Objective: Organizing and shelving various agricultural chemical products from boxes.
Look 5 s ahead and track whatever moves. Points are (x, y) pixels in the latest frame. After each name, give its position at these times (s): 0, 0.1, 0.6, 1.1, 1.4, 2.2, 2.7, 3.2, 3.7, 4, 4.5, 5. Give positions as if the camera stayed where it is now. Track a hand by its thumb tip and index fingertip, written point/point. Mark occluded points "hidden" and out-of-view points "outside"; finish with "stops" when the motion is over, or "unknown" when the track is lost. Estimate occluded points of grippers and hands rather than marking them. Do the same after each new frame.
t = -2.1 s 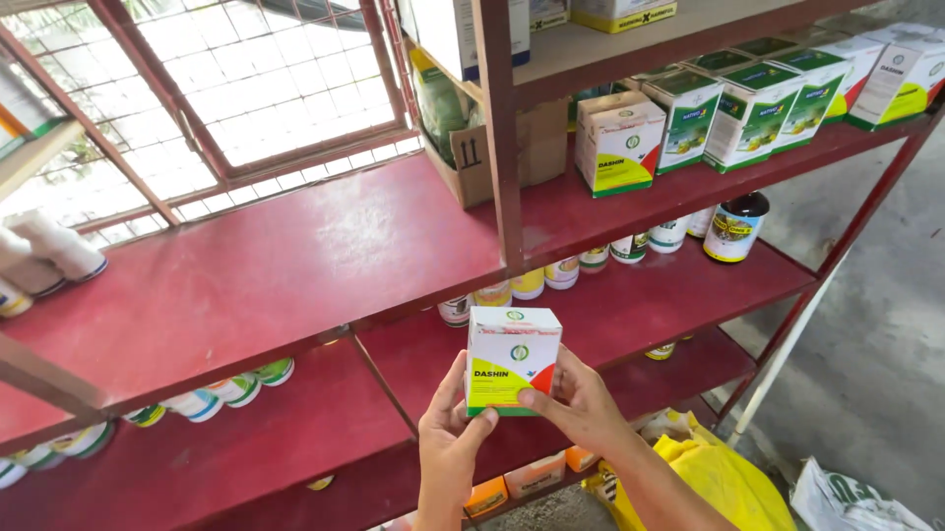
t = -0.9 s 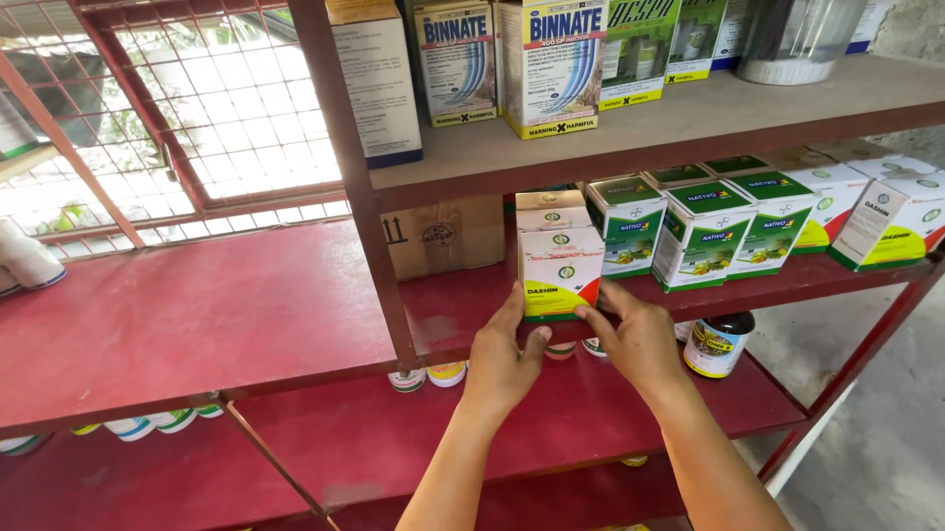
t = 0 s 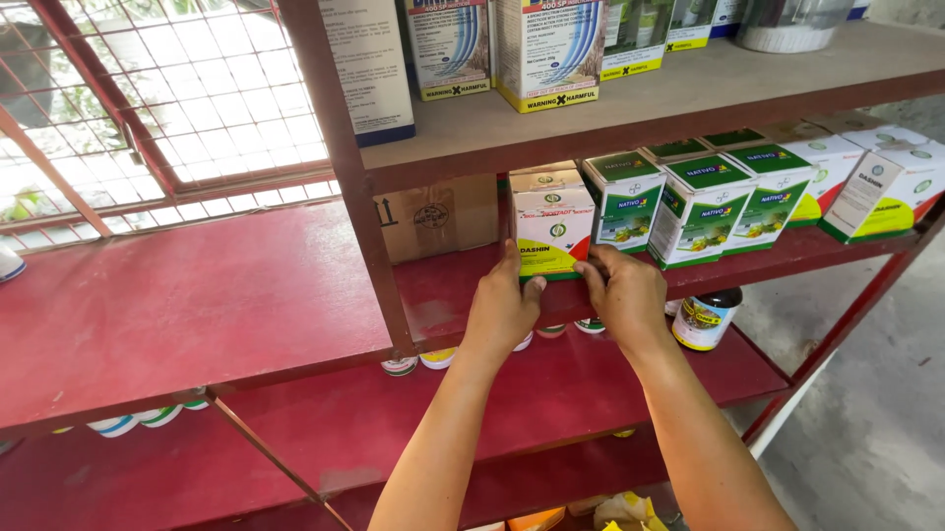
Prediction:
white and yellow Dashin box: (554, 236) (553, 233) (551, 226) (542, 215) stops
left hand: (539, 280)/(510, 239) (542, 277)/(511, 237) (548, 271)/(506, 232) (555, 336)/(540, 290) (512, 373)/(490, 336) outside outside outside outside outside outside outside
right hand: (578, 263)/(588, 251) (580, 258)/(589, 249) (581, 250)/(591, 248) (600, 259)/(611, 248) (560, 345)/(571, 337) outside outside outside outside outside outside outside

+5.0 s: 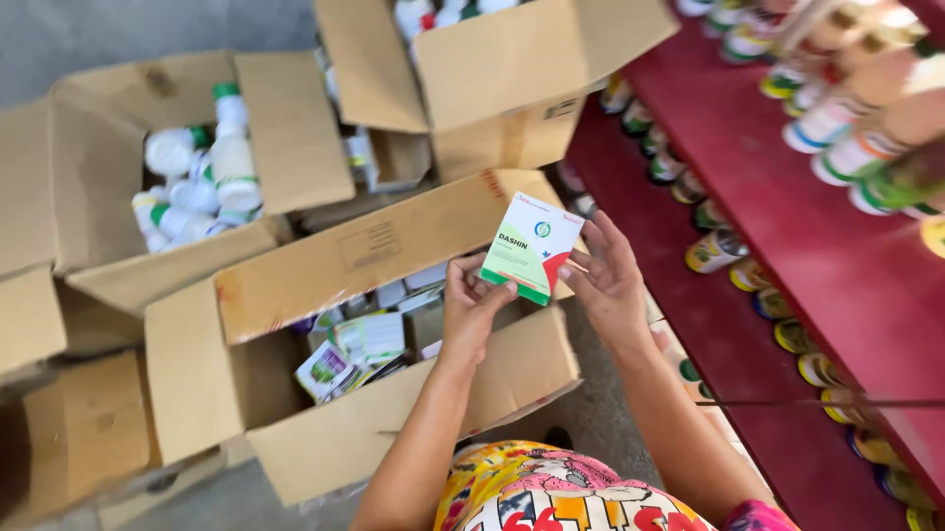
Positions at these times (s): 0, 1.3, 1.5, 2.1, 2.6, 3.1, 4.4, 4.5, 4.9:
white and pale green Dashin box: (532, 248) outside outside outside outside outside outside outside outside
left hand: (512, 286)/(487, 260) outside outside outside outside outside outside outside outside
right hand: (561, 272)/(590, 216) outside outside outside unknown

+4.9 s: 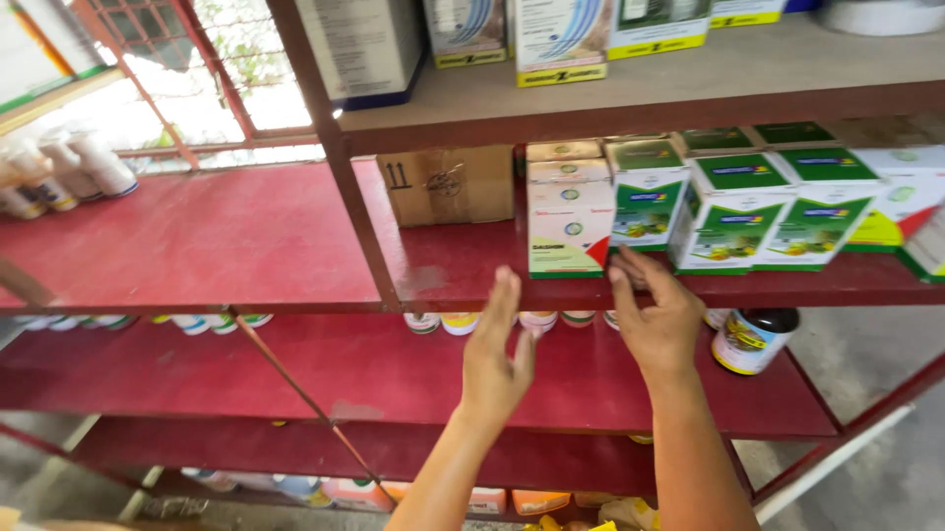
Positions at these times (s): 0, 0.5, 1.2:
left hand: (529, 326)/(502, 274) (379, 411)/(375, 388) outside
right hand: (616, 272)/(625, 248) (449, 379)/(447, 356) outside

